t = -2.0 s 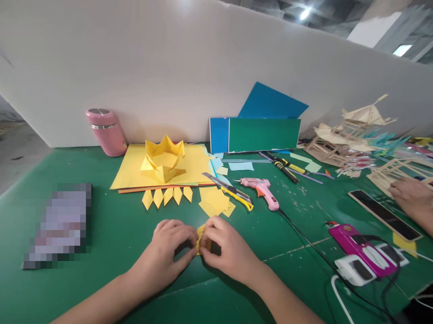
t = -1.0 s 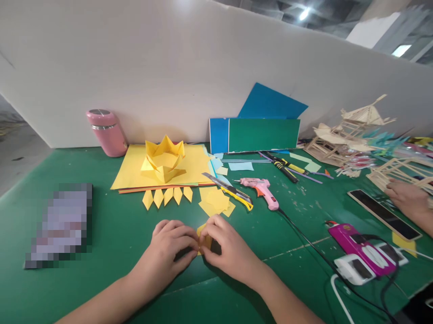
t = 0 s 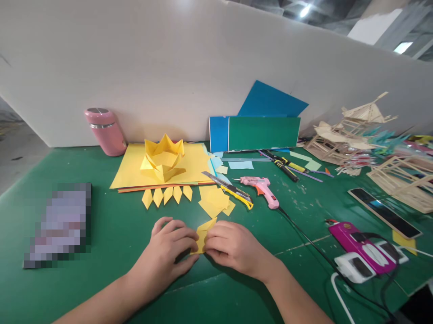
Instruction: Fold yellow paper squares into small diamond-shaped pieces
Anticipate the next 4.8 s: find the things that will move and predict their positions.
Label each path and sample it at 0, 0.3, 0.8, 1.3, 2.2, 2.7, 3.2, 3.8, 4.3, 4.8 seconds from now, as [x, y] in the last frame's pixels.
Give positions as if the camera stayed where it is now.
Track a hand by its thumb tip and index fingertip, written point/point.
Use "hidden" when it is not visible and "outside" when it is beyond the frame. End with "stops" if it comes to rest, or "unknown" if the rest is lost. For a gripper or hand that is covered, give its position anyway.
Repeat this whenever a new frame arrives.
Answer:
yellow paper folded into a diamond: [203, 237] [202, 239] [200, 241] [201, 241] [205, 238] [207, 247] stops
left hand: [196, 249]/[195, 255] [198, 247]/[195, 259] [194, 244]/[197, 245] [197, 245]/[202, 253] [195, 246]/[200, 256] [197, 250]/[204, 250] [191, 250]/[200, 247] [191, 250]/[198, 243] [190, 253]/[199, 246] [191, 250]/[199, 246]
right hand: [205, 249]/[205, 256] [203, 250]/[204, 258] [205, 243]/[202, 249] [205, 242]/[204, 247] [204, 242]/[196, 229] [211, 241]/[210, 243] [210, 239]/[205, 245] [213, 241]/[209, 247] [211, 241]/[210, 251] [211, 242]/[215, 252]

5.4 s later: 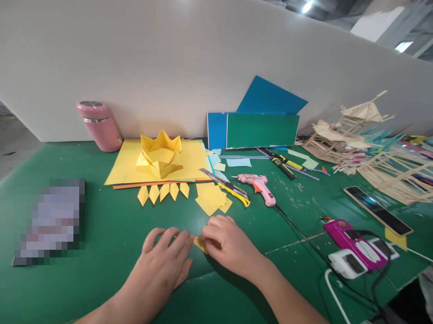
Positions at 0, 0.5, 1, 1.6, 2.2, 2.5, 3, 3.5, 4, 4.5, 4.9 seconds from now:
yellow paper folded into a diamond: [200, 243] [201, 244] [203, 244] [203, 243] [203, 243] [204, 242] [204, 243] [206, 243] [209, 243] [207, 242] [201, 241]
left hand: [187, 246]/[192, 241] [185, 254]/[193, 247] [185, 255]/[192, 248] [184, 251]/[194, 242] [189, 253]/[194, 240] [182, 255]/[202, 240] [182, 254]/[200, 242] [188, 251]/[203, 247] [186, 252]/[202, 244] [195, 246]/[197, 250] [195, 239]/[195, 251]
right hand: [206, 239]/[209, 249] [205, 237]/[203, 246] [209, 233]/[210, 245] [211, 236]/[214, 249] [209, 236]/[208, 242] [209, 235]/[209, 242] [210, 234]/[209, 242] [210, 239]/[211, 249] [223, 239]/[221, 250] [206, 252]/[205, 251] [207, 244]/[208, 254]

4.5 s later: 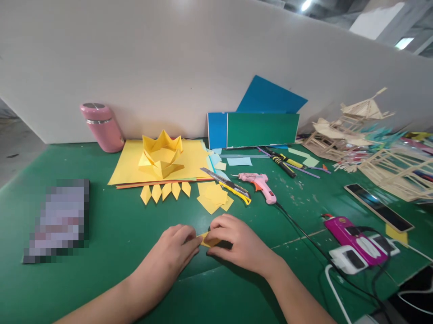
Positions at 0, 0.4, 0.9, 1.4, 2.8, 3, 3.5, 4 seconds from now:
yellow paper folded into a diamond: [209, 239] [204, 238] [203, 238] [202, 239] [207, 236] [205, 225] [209, 225] [208, 219]
left hand: [197, 244]/[200, 247] [197, 236]/[198, 248] [196, 235]/[196, 245] [194, 234]/[197, 242] [194, 234]/[194, 237] [192, 228]/[185, 231] [193, 229]/[190, 223] [190, 229]/[190, 222]
right hand: [208, 249]/[208, 248] [209, 242]/[211, 251] [210, 238]/[213, 246] [210, 238]/[205, 243] [209, 229]/[208, 229] [212, 220]/[209, 210] [208, 230]/[203, 212] [213, 216]/[211, 219]

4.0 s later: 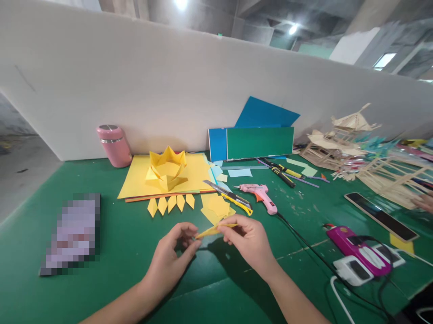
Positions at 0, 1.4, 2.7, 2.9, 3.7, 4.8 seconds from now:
yellow paper folded into a diamond: [212, 230] [187, 200] stops
stack of yellow paper squares: [216, 208] [211, 207] [220, 262] [217, 271] [215, 287] [215, 287]
yellow paper square: hidden hidden hidden hidden [205, 254] [198, 233]
left hand: [196, 240]/[196, 233] [195, 247]/[203, 256] [204, 263]/[212, 259] [196, 266]/[210, 270] [200, 258]/[195, 242] [194, 235]/[195, 230]
right hand: [218, 227]/[216, 230] [206, 226]/[205, 206] [220, 230]/[212, 230] [217, 232]/[204, 235] [203, 254]/[201, 241] [203, 240]/[198, 240]

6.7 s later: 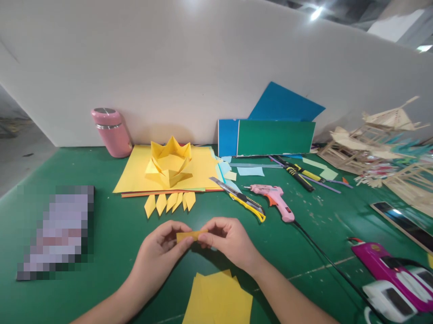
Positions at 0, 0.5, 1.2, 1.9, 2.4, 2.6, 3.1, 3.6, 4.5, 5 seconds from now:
yellow paper square: [190, 237] [193, 242] [194, 242] [195, 239] [200, 240] [204, 235] [202, 234] [201, 241] [206, 251] [208, 249]
left hand: [196, 236]/[190, 235] [197, 240]/[198, 247] [196, 240]/[199, 245] [196, 243]/[195, 244] [195, 244]/[197, 244] [192, 241]/[194, 240] [187, 239]/[187, 230] [185, 237]/[190, 234] [188, 244]/[198, 254] [190, 245]/[200, 250]
right hand: [194, 237]/[200, 240] [196, 240]/[204, 246] [198, 238]/[206, 246] [199, 247]/[204, 250] [207, 246]/[209, 247] [210, 242]/[211, 243] [216, 222]/[215, 221] [205, 245]/[201, 230] [202, 240]/[200, 238] [206, 234]/[200, 233]

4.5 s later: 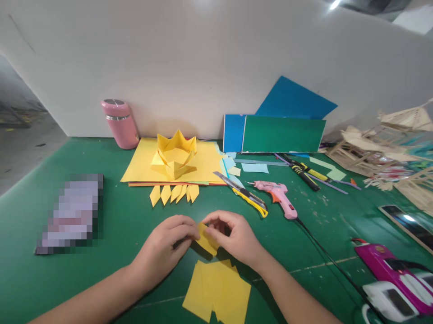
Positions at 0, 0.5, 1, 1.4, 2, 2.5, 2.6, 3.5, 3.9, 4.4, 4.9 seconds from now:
left hand: [190, 232]/[200, 242] [192, 233]/[202, 239] [189, 239]/[203, 240] [188, 237]/[203, 240] [190, 238]/[204, 242] [189, 239]/[205, 238] [189, 239]/[205, 238] [190, 240]/[206, 239] [187, 243]/[208, 236] stops
right hand: [204, 229]/[201, 227] [208, 225]/[202, 223] [209, 223]/[205, 228] [209, 222]/[203, 230] [211, 223]/[204, 233] [212, 223]/[204, 233] [213, 223]/[204, 234] [215, 224]/[204, 236] [212, 219]/[209, 226] [210, 222]/[213, 229] [212, 223]/[211, 226]

